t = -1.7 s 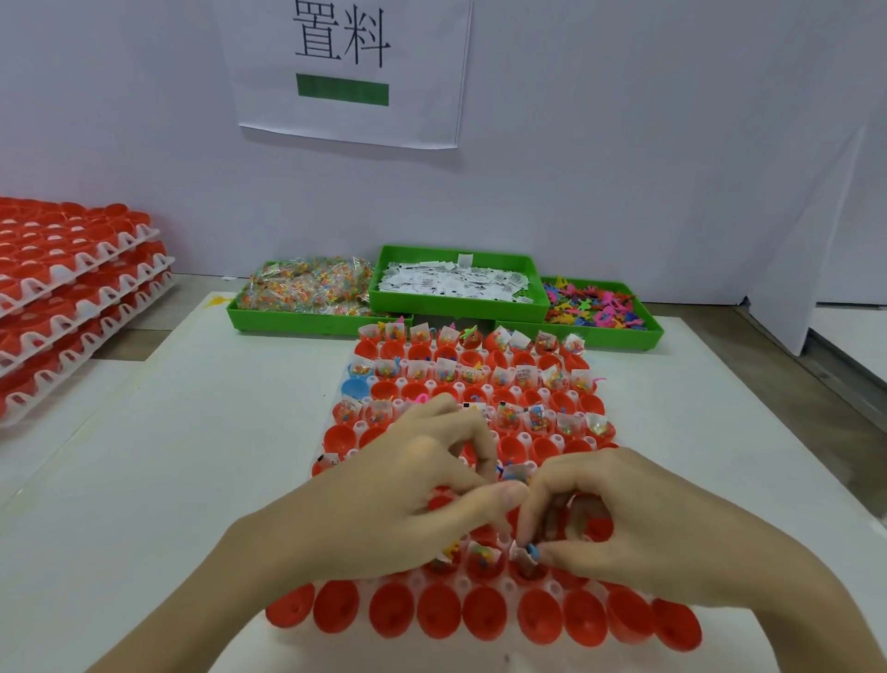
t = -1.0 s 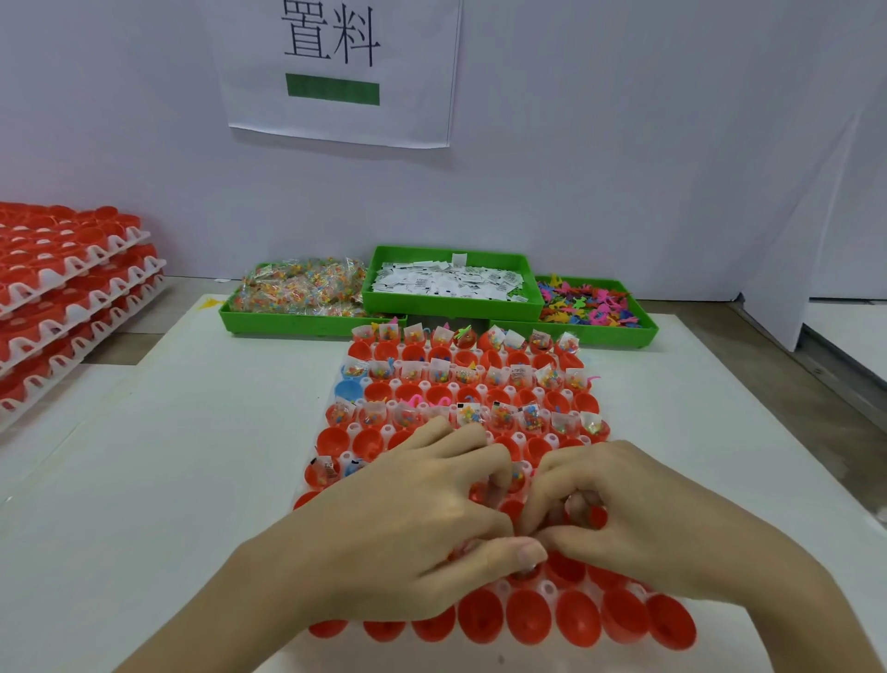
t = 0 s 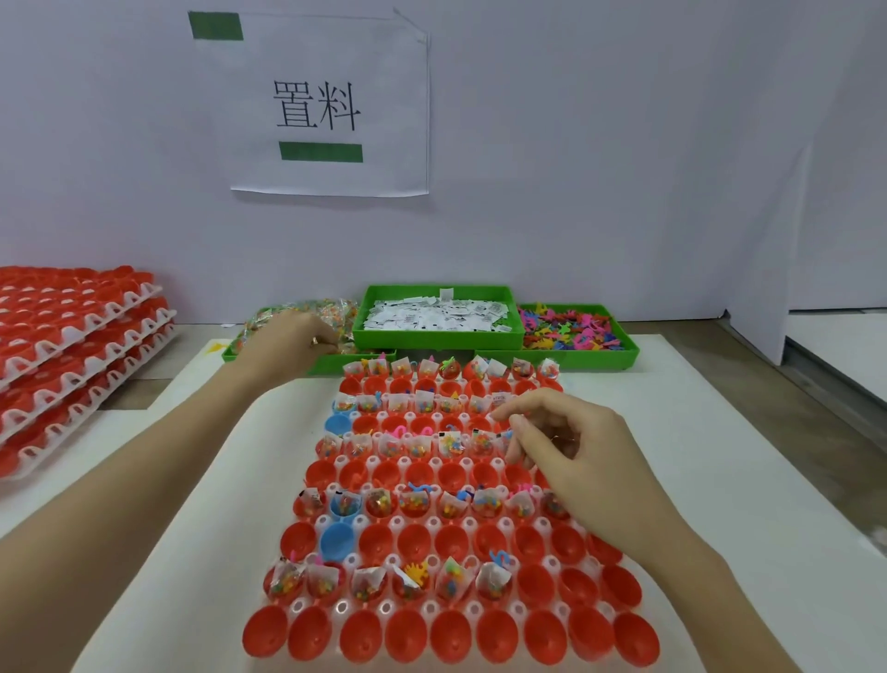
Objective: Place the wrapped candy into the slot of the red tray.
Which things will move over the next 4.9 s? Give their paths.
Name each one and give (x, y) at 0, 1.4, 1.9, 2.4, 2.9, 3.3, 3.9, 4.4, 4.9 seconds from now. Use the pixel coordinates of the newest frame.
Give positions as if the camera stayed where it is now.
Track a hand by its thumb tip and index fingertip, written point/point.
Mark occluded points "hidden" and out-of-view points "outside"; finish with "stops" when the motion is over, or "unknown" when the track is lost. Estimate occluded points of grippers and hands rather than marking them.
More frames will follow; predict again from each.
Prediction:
clear-wrapped candy packet: hidden (335, 407) (346, 392) (406, 432) (404, 428) (371, 411) (375, 413) (422, 467) (451, 478)
white paper slip: hidden hidden (477, 307) (405, 413) (403, 417) (368, 400) (370, 401) (411, 455) (444, 469)
small purple plastic toy: hidden hidden hidden hidden hidden hidden (572, 322) (470, 437) (455, 458)
left hand: (328, 343)/(331, 348) (364, 403)/(353, 406) (349, 389)/(346, 364) (391, 429)/(394, 415) (397, 436)/(396, 417) (373, 413)/(376, 394) (376, 412)/(375, 398) (417, 464)/(419, 448) (453, 481)/(441, 460)
right hand: (515, 420)/(496, 421) (477, 320)/(478, 314) (474, 299)/(476, 301) (417, 427)/(414, 421) (493, 370)/(474, 371) (568, 336)/(577, 340) (572, 327)/(573, 330) (478, 423)/(472, 425) (464, 455)/(456, 452)

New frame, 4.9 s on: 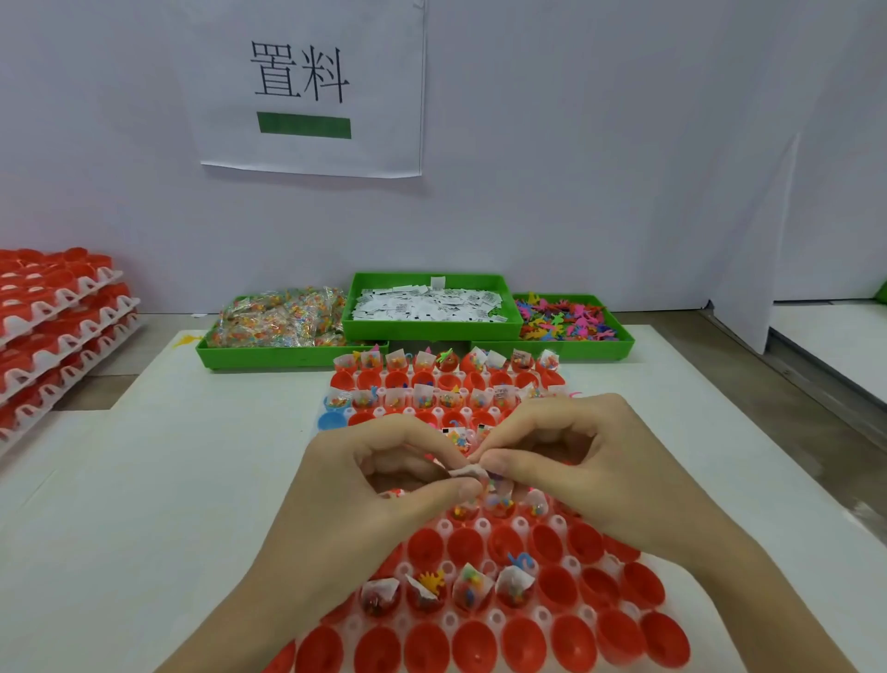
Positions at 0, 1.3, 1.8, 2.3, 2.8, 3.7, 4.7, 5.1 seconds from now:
clear-wrapped candy packet: (471, 480) (562, 584) stops
clear-wrapped candy packet: hidden hidden hidden hidden hidden (296, 313) (292, 315) (279, 322)
left hand: (479, 485)/(463, 462) (556, 582)/(561, 579) unknown
right hand: (489, 456)/(479, 453) (577, 585)/(569, 577) (575, 577)/(558, 580) (566, 576)/(569, 587) (563, 571)/(557, 567) (572, 334)/(540, 364) (580, 345)/(555, 369) (578, 349)/(553, 373)

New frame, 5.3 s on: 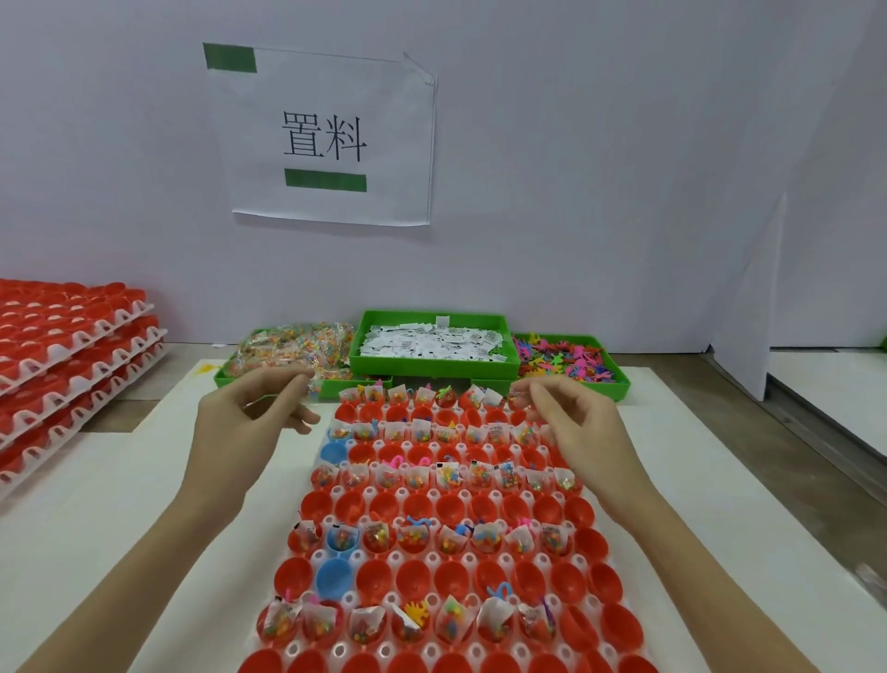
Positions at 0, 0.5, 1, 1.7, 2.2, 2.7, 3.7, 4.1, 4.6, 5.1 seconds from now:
clear-wrapped candy packet: (308, 384) (337, 423) (332, 422) (380, 446) (393, 442) (432, 468) (403, 470) (404, 467) (400, 460) (420, 473)
white paper slip: hidden hidden (482, 342) (486, 410) (495, 410) (437, 445) (408, 463) (408, 460) (406, 454) (423, 465)
small blue plastic toy: hidden hidden hidden hidden hidden hidden hidden hidden (556, 360) (553, 405)
left hand: (300, 379)/(309, 371) (339, 419)/(338, 415) (335, 412)/(332, 405) (380, 447)/(396, 425) (387, 447)/(409, 430) (438, 480)/(428, 460) (411, 471)/(416, 451) (404, 462)/(414, 445) (401, 455)/(411, 438) (419, 474)/(418, 456)
right hand: (536, 387)/(515, 386) (495, 349)/(502, 363) (475, 347)/(481, 346) (477, 423)/(489, 431) (485, 421)/(496, 432) (437, 464)/(437, 470) (547, 369)/(552, 366) (531, 372)/(557, 377) (556, 355)/(560, 357) (559, 399)/(551, 386)

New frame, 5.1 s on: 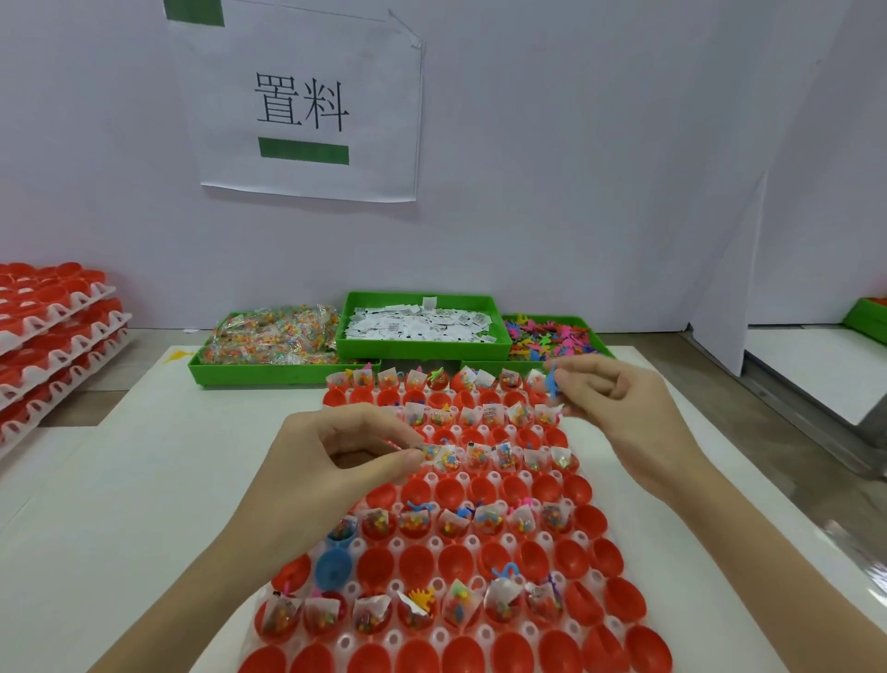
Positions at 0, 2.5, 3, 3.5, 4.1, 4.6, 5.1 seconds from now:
clear-wrapped candy packet: (427, 458) (591, 598) (587, 597) stops
clear-wrapped candy packet: hidden hidden hidden hidden hidden (290, 336) (338, 405)
right hand: (559, 378)/(550, 366) (598, 587)/(588, 582) (589, 583)/(581, 568) (540, 391)/(522, 406) (539, 390)/(523, 401) (552, 394)/(534, 403) (508, 342)/(473, 318)

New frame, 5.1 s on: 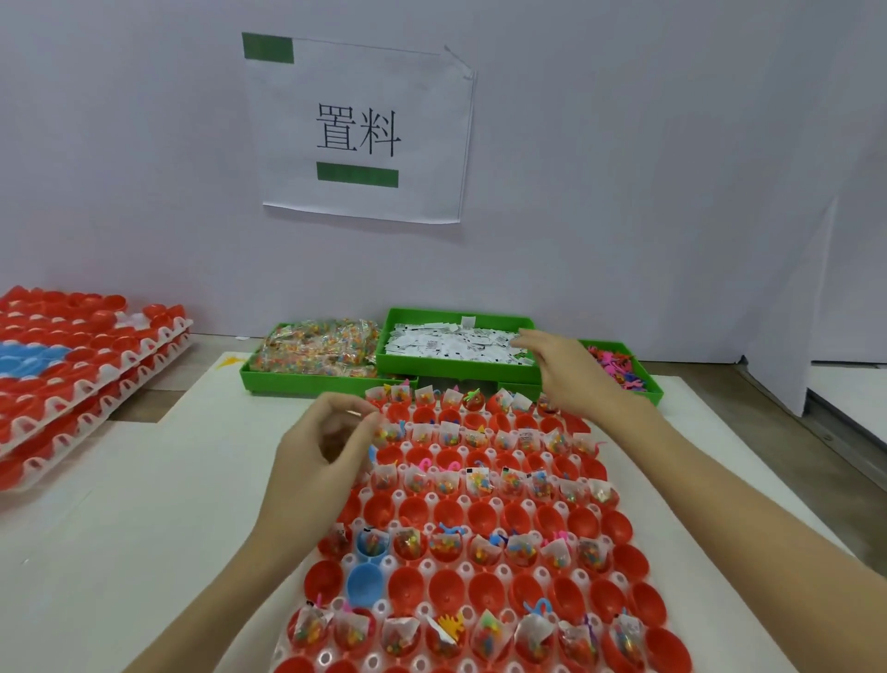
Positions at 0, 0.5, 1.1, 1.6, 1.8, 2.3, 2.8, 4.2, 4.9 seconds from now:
clear-wrapped candy packet: (377, 420) (368, 418) (367, 419) (373, 423) (372, 421) (432, 481) (427, 475) (460, 512) (538, 544)
white paper slip: hidden hidden hidden (502, 344) (504, 338) (438, 468) (429, 464) (465, 505) (539, 524)
left hand: (373, 419)/(372, 414) (362, 414)/(361, 403) (362, 414)/(360, 402) (369, 421)/(366, 408) (370, 421)/(367, 405) (418, 465)/(432, 455) (419, 471)/(428, 453) (451, 510)/(459, 486) (526, 536)/(532, 513)
right hand: (547, 366)/(512, 340) (501, 362)/(503, 366) (503, 354)/(519, 369) (501, 347)/(507, 349) (506, 338)/(515, 345) (437, 475)/(449, 481) (567, 358)/(557, 362) (501, 480)/(496, 465) (545, 532)/(537, 520)

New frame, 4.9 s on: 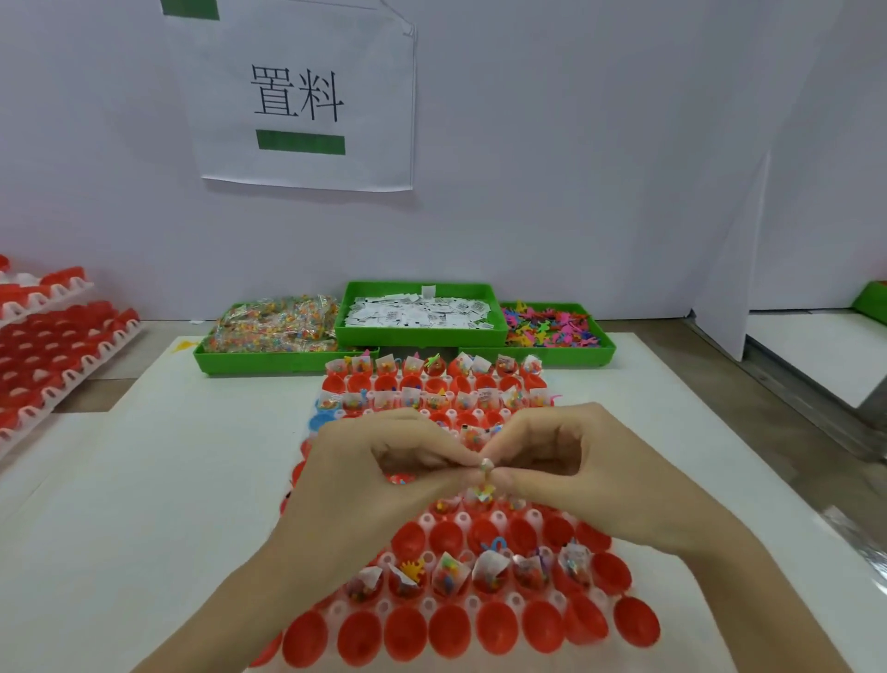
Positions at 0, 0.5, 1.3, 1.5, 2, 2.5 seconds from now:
clear-wrapped candy packet: (485, 484) (612, 558) (613, 575) (623, 574) (615, 573) (610, 570)
white paper slip: (486, 466) (616, 542) hidden hidden hidden hidden
left hand: (474, 477)/(477, 456) (619, 540)/(623, 531) (617, 541)/(619, 553) (602, 531)/(620, 547) (615, 549)/(623, 548) (620, 634)/(603, 644)
right hand: (493, 474)/(486, 463) (615, 554)/(606, 547) (635, 570)/(622, 570) (629, 576)/(627, 572) (624, 560)/(620, 561) (608, 580)/(604, 566)

